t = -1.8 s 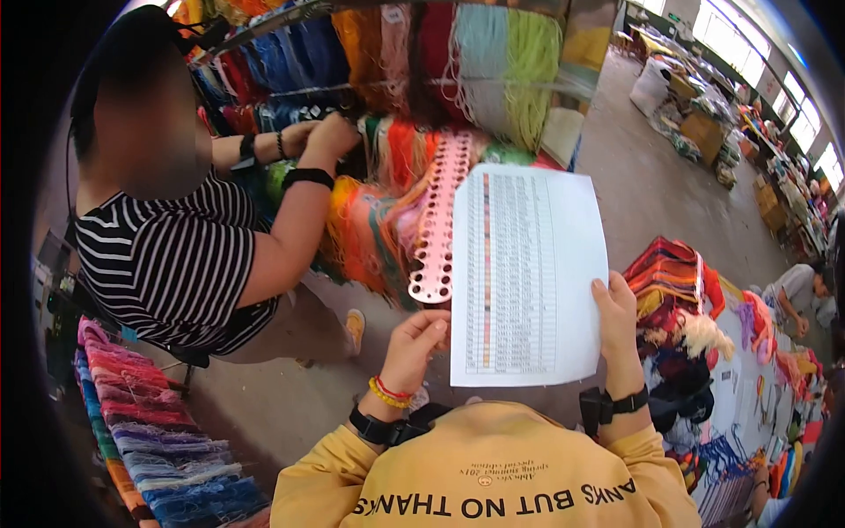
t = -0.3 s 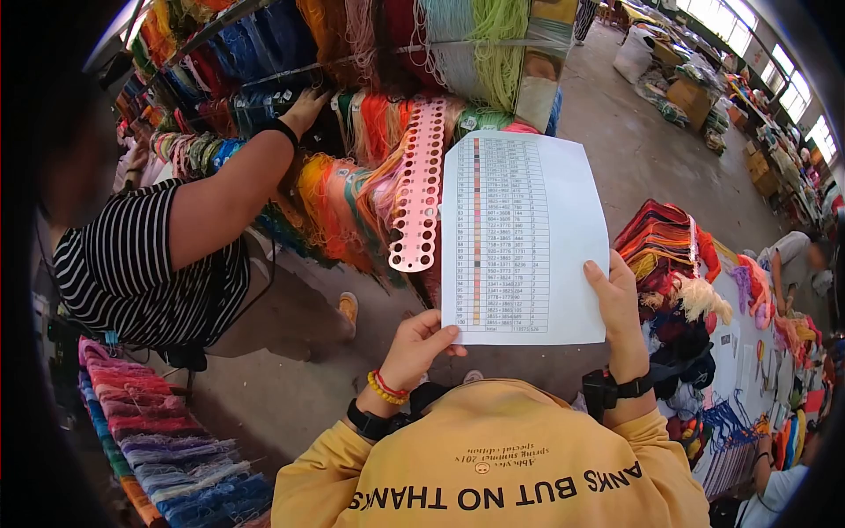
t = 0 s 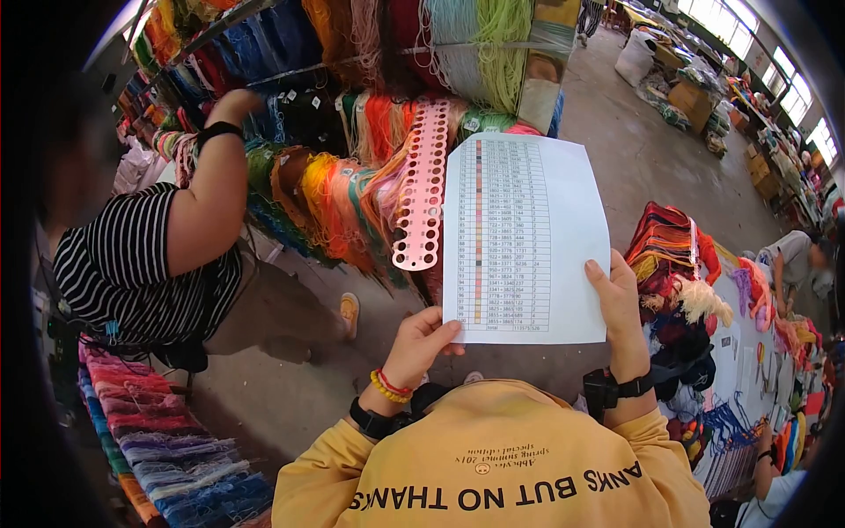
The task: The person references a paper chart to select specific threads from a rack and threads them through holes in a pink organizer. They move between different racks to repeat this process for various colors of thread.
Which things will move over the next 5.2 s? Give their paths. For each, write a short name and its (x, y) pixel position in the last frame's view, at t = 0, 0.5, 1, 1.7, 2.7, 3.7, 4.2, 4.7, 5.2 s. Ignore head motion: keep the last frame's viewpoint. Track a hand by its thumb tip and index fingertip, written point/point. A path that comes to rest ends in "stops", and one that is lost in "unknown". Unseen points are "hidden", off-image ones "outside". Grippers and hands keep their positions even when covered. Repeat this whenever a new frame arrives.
white printed paper chart: (526, 240) (521, 239) (520, 240) (521, 232) (504, 232) (498, 227) (499, 229) (502, 224) (478, 198)
peach thread strand: hidden hidden hidden hidden hidden hidden (331, 175) (304, 210) (333, 335)
left hand: (454, 324)/(463, 319) (419, 291)/(429, 285) (428, 287)/(437, 287) (458, 273)/(467, 261) (437, 284)/(448, 276) (330, 177)/(328, 176) (326, 167)/(329, 174) (285, 238)/(287, 243) (282, 428)/(283, 431)
right hand: (590, 260)/(584, 252) (588, 261)/(583, 255) (591, 261)/(585, 259) (585, 259)/(579, 254) (575, 255)/(568, 251) (575, 263)/(567, 260) (574, 266)/(567, 264) (585, 256)/(578, 247) (568, 218)/(532, 201)

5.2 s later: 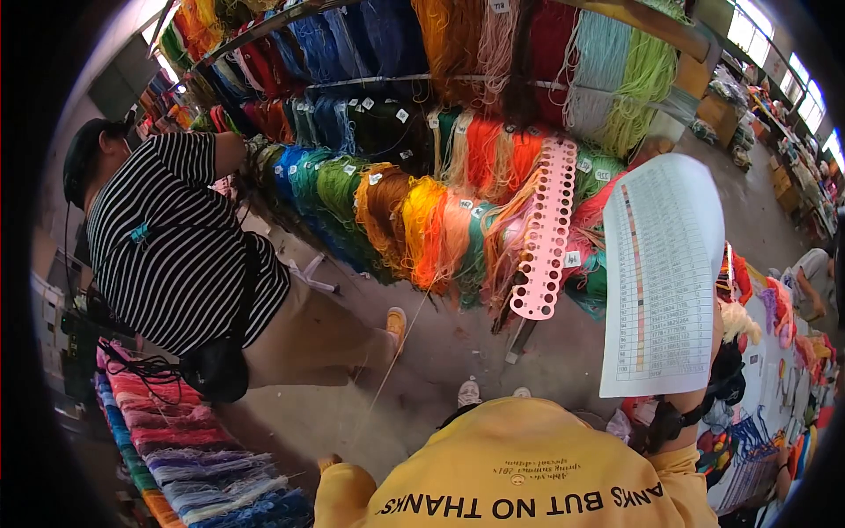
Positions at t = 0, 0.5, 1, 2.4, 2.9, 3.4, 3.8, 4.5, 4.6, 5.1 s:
white printed paper chart: (661, 275) (605, 256) (596, 259) stops
pink perforated thread organizer: (548, 228) (548, 228) (548, 228) (548, 228) (548, 228) (536, 224) (530, 229) (530, 230) (528, 232) (525, 237)
peach thread strand: (396, 356) (394, 374) (430, 322) (468, 425) (550, 391) (604, 327) (545, 295) (495, 296) (499, 303) (467, 334)
left hand: (340, 452)/(340, 455) (343, 443)/(336, 443) (421, 309)/(416, 307) (454, 433)/(452, 426) (524, 371)/(528, 370) (507, 296)/(516, 298) (488, 294)/(496, 295) (491, 304)/(499, 304) (475, 303)/(483, 302) (463, 306)/(473, 306)
right hand: (709, 290)/(684, 273) (660, 291)/(655, 282) (667, 275)/(669, 252) (481, 445)/(444, 406) (591, 422)/(592, 424) (608, 333)/(602, 323) (555, 300)/(550, 297) (503, 304)/(511, 301) (515, 306)/(524, 302) (474, 379)/(473, 356)

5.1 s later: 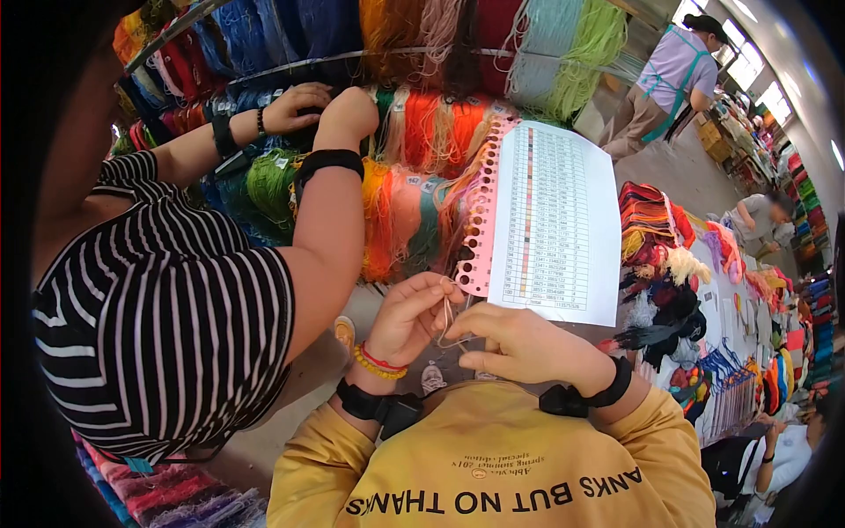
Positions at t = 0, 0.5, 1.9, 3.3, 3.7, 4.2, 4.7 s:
white printed paper chart: (554, 222) (554, 222) (554, 222) (599, 364) outside outside hidden
pink perforated thread organizer: (486, 206) (497, 207) (485, 203) outside hidden hidden hidden
peach thread strand: (448, 317) (451, 292) hidden hidden hidden hidden hidden
left hand: (436, 288)/(447, 286) (440, 298)/(451, 296) (477, 269)/(480, 265) outside unknown
right hand: (468, 362)/(460, 339) (479, 289)/(466, 297) (549, 324)/(530, 320) (621, 402)/(610, 386) outside outside unknown

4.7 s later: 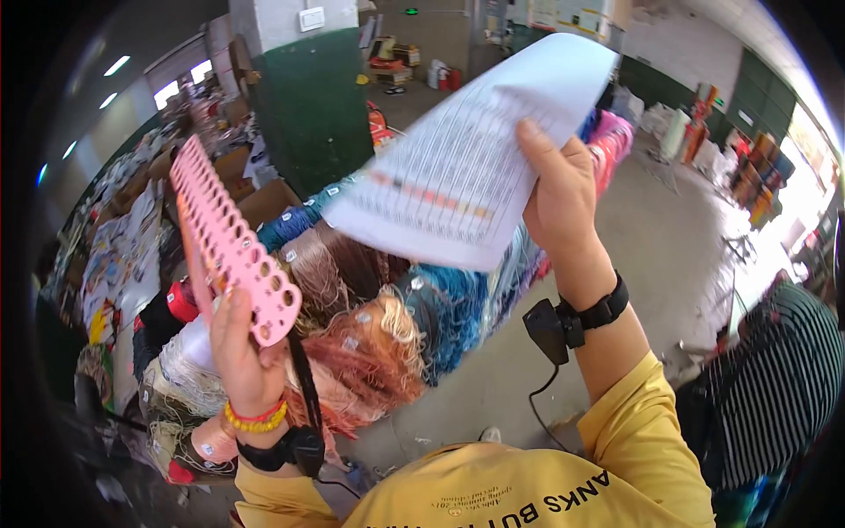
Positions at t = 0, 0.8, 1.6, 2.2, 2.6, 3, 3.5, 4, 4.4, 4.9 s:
white printed paper chart: (469, 165) (437, 207) (429, 197) (427, 202) (431, 205) (429, 208) (429, 206) (423, 200) stops
pink perforated thread organizer: (231, 240) (382, 210) (379, 206) (372, 204) stops
left hand: (235, 290)/(246, 263) (397, 246)/(402, 254) (395, 244)/(397, 252) (388, 261)/(384, 261) (403, 271)/(396, 271) (399, 265)/(395, 269) (399, 268)/(394, 269) (398, 271)/(393, 271) (402, 256)/(395, 261) (397, 264)/(392, 267)
right hand: (521, 129)/(499, 113) (482, 236)/(491, 256) (485, 147)/(487, 152) (454, 179)/(458, 186) (459, 184)/(464, 189) (459, 185)/(465, 190) (464, 180)/(469, 186) (485, 171)/(488, 175) (517, 128)/(517, 132) (503, 104)/(504, 107)

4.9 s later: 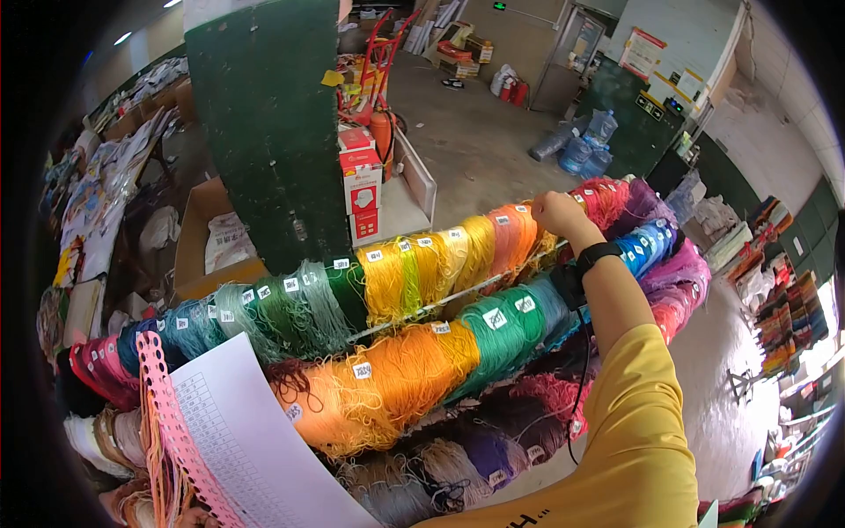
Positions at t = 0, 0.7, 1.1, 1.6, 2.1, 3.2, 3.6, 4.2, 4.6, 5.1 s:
pink perforated thread organizer: (172, 438) (172, 438) (172, 438) (172, 438) (172, 438) (179, 452) (176, 454) (180, 463) stops
light orange thread strand: hidden hidden hidden (521, 207) (520, 190) outside outside (212, 525) outside outside
left hand: (212, 519)/(210, 514) (213, 517)/(210, 511) (212, 517)/(208, 509) (213, 517)/(207, 508) (213, 522)/(209, 514) (200, 526)/(206, 520) outside/(218, 527) outside outside outside
right hand: (538, 209)/(540, 210) (521, 214)/(524, 211) (525, 213)/(529, 211) (524, 219)/(529, 217) (541, 170)/(534, 169) outside outside (215, 527)/(217, 525) outside outside

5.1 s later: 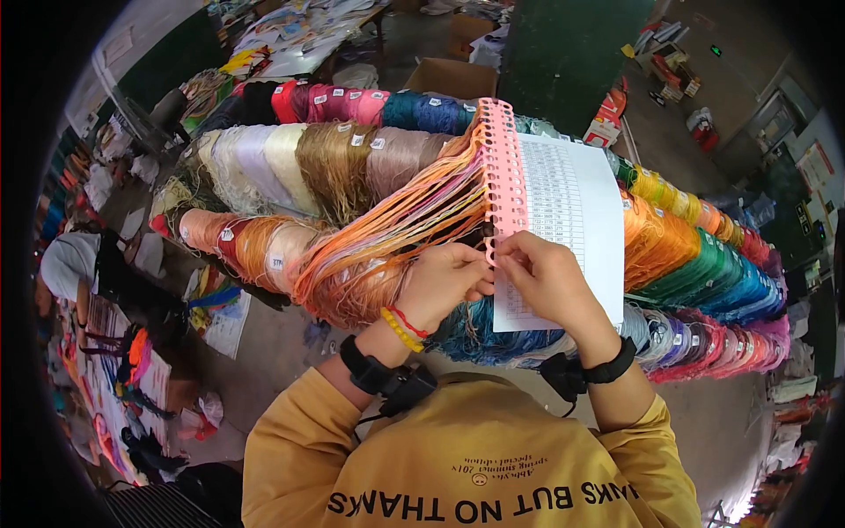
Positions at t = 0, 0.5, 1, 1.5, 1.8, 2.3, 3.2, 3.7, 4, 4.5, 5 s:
white printed paper chart: (568, 227) (568, 227) (568, 227) (568, 227) (568, 227) (568, 227) (559, 235) (557, 234) (561, 231) (560, 237) (688, 294)
pink perforated thread organizer: (504, 181) (504, 180) (504, 181) (452, 163) (392, 292) (64, 261) (455, 233) (459, 230) (461, 229) (463, 230) (600, 260)
light orange thread strand: (494, 261) (486, 269) (453, 246) hidden hidden hidden hidden hidden hidden hidden hidden
left hand: (486, 262)/(490, 263) (477, 262)/(487, 260) (396, 227)/(408, 239) (225, 202)/(218, 163) (378, 286)/(410, 251) (51, 245)/(63, 223) (455, 198)/(462, 202) (463, 206)/(476, 206) (463, 209)/(475, 207) (466, 207)/(477, 209) (640, 259)/(646, 258)
right hand: (506, 262)/(511, 257) (501, 283)/(508, 278) (523, 229)/(514, 246) (526, 252)/(517, 265) (508, 298)/(512, 299) (644, 242)/(643, 236) (620, 253)/(614, 255) (619, 254)/(615, 254) (624, 251)/(621, 252) (622, 255)/(620, 252) (718, 341)/(717, 332)

